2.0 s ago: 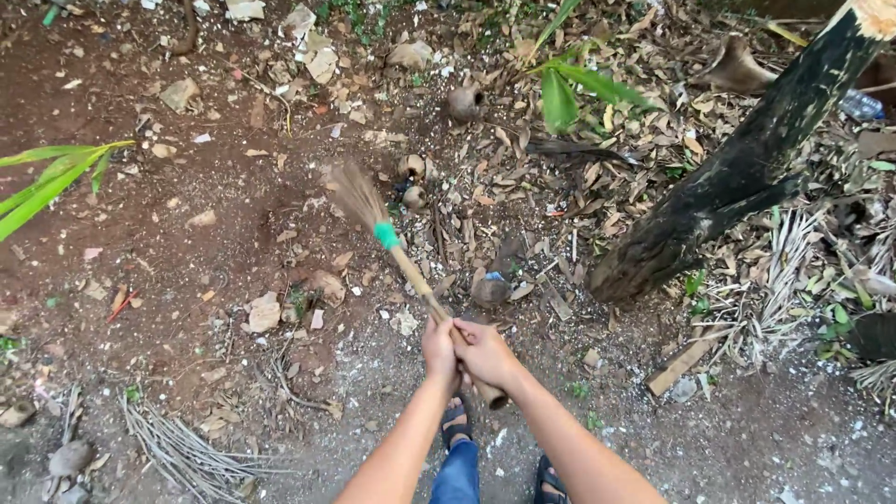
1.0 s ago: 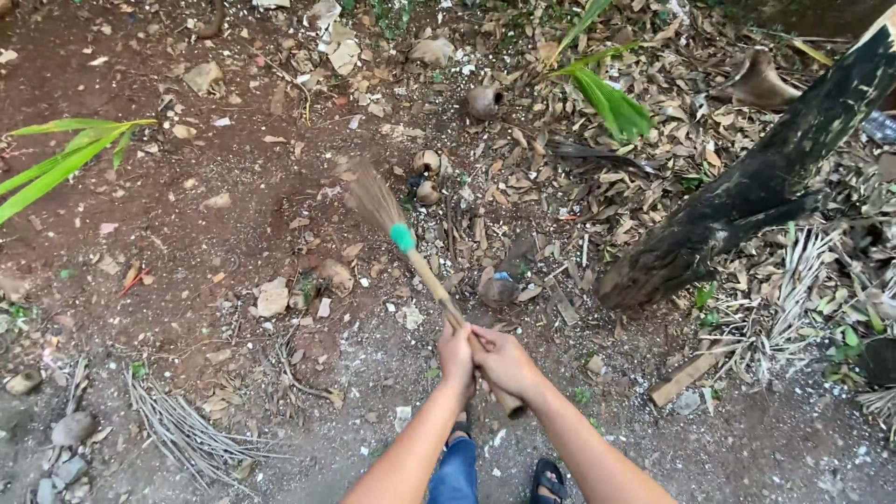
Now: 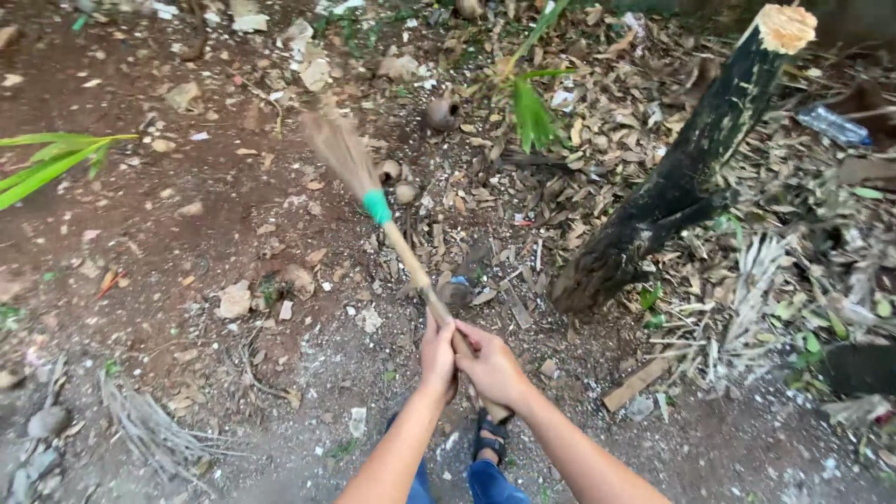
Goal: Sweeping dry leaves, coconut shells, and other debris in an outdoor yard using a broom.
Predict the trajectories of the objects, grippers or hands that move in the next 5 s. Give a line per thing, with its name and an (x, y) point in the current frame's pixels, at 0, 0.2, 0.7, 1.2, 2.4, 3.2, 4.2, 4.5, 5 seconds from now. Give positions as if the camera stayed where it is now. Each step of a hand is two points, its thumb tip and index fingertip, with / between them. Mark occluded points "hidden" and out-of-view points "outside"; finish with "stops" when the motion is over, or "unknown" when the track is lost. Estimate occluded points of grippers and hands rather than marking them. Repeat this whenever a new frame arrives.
stick broom with bamboo handle and green binding: (395, 237) (420, 304) (602, 241) (535, 143) (660, 34) (249, 322) outside outside outside
left hand: (455, 320)/(443, 297) (465, 340)/(470, 342) (603, 321)/(596, 303) (566, 271)/(551, 242) (509, 302)/(515, 294) (289, 399)/(304, 389) outside outside outside
right hand: (457, 356)/(451, 318) (467, 364)/(456, 356) (590, 348)/(596, 319) (558, 299)/(565, 262) (635, 169)/(627, 170) (317, 392)/(321, 391) outside outside outside

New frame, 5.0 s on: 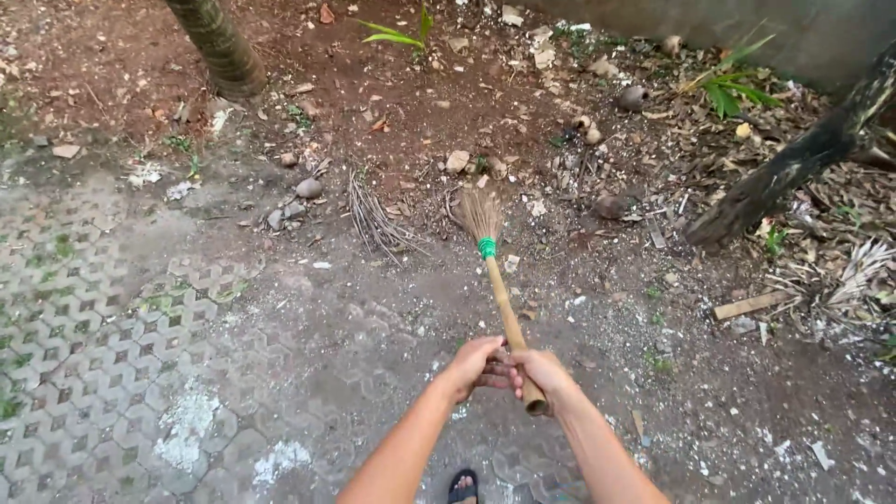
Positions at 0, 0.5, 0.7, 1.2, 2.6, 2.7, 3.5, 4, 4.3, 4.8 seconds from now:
stick broom with bamboo handle and green binding: (494, 274) (519, 313) (543, 318) (556, 327) (540, 480) (537, 501) outside outside outside (885, 458)
left hand: (497, 342)/(508, 348) (524, 370)/(536, 385) (549, 387)/(559, 396) (570, 400)/(577, 408) outside outside outside outside outside outside
right hand: (508, 362)/(510, 368) (534, 407)/(535, 419) (555, 419)/(554, 433) (575, 437)/(576, 450) outside outside outside outside outside outside

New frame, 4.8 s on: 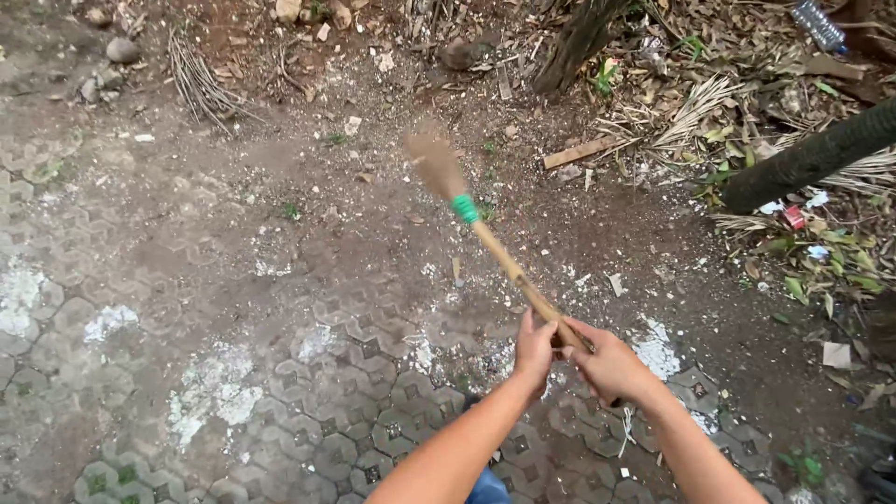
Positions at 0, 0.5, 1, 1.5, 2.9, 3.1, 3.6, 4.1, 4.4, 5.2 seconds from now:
stick broom with bamboo handle and green binding: (484, 235) (496, 211) (506, 258) (529, 214) (615, 246) (645, 268) (778, 402) (859, 440) (894, 419) outside
left hand: (551, 318)/(546, 303) (539, 281)/(545, 275) (572, 280)/(584, 283) (612, 292)/(600, 275) (607, 343)/(601, 331) (614, 348)/(610, 340) (701, 379)/(665, 399) (768, 367)/(730, 355) (775, 319)/(753, 307) (830, 185)/(807, 191)
right hand: (564, 344)/(560, 310) (546, 304)/(542, 283) (584, 298)/(569, 290) (625, 311)/(615, 280) (608, 370)/(606, 370) (609, 367)/(603, 378) (674, 382)/(651, 371) (752, 373)/(734, 364) (785, 348)/(773, 348) (825, 185)/(832, 192)

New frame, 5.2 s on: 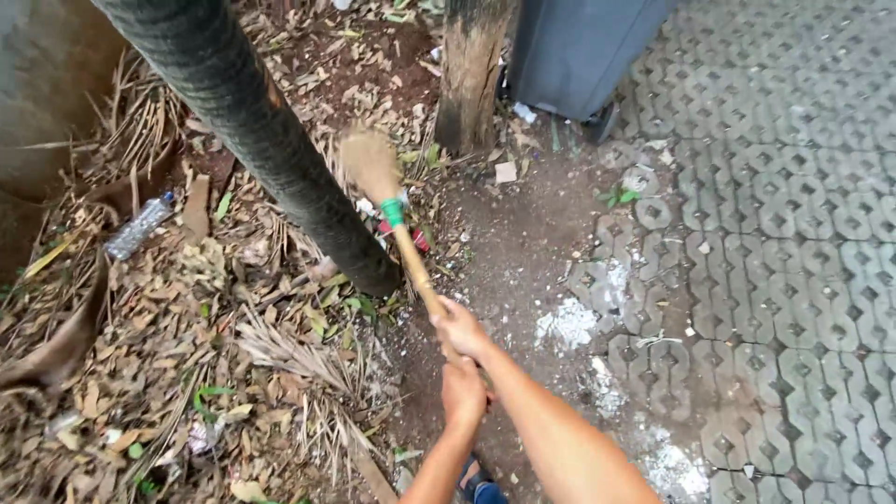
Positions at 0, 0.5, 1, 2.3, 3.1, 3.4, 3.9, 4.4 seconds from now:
stick broom with bamboo handle and green binding: (405, 244) (512, 211) (569, 199) (584, 188) (569, 190) (489, 194) (515, 200) (368, 165)
left hand: (468, 353)/(475, 369) (533, 328)/(530, 335) (542, 307)/(531, 307) (630, 321)/(629, 327) (651, 308)/(652, 317) (571, 282)/(572, 289) (592, 328)/(596, 337) (499, 284)/(490, 287)
right hand: (431, 318)/(428, 301) (502, 286)/(505, 277) (550, 252)/(544, 260) (595, 245)/(589, 238) (592, 244)/(585, 236) (515, 237)/(507, 231) (533, 273)/(531, 254) (425, 252)/(416, 234)

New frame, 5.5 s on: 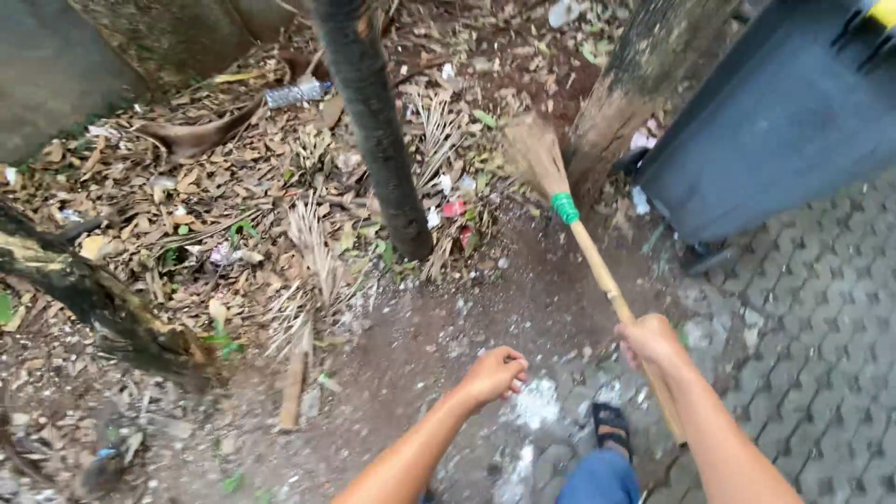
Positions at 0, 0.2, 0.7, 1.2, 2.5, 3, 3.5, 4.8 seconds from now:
stick broom with bamboo handle and green binding: (582, 239) (596, 231) (654, 243) (609, 339) (647, 199) (617, 245) (670, 153) (628, 160)
red wrapper: (454, 209) (454, 209) (454, 209) (454, 209) (454, 209) (474, 244) (535, 86) (484, 97)
left hand: (523, 367)/(525, 366) (585, 359)/(585, 359) (679, 375)/(672, 371) (656, 413)/(655, 409) (727, 205)/(705, 208) (666, 258)/(660, 261) (747, 182)/(724, 180) (674, 193)/(682, 199)
right hand: (616, 332)/(624, 346) (643, 316)/(652, 326) (724, 318)/(737, 329) (727, 387)/(724, 384) (829, 235)/(775, 216) (731, 281)/(711, 279) (826, 225)/(783, 197) (730, 227)/(725, 229)

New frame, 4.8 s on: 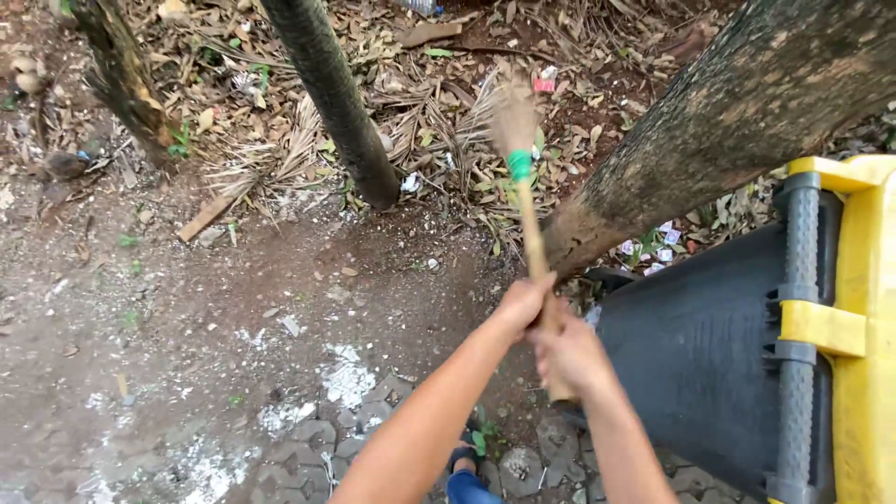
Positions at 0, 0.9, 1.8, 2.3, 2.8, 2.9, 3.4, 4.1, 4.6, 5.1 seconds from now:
stick broom with bamboo handle and green binding: (526, 203) (367, 339) (426, 232) (323, 295) (386, 351) (379, 362) (380, 452) (294, 482) (14, 418) outside
left hand: (552, 270)/(560, 284) (421, 349)/(427, 352) (386, 397)/(407, 413) (327, 419)/(347, 417) (379, 469)/(398, 461) (388, 486)/(406, 476) outside outside outside outside
right hand: (534, 324)/(534, 323) (429, 396)/(425, 397) (405, 361)/(408, 366) (332, 446)/(339, 450) (412, 453)/(410, 463) (419, 467)/(418, 477) outside outside (24, 466)/(26, 470) outside

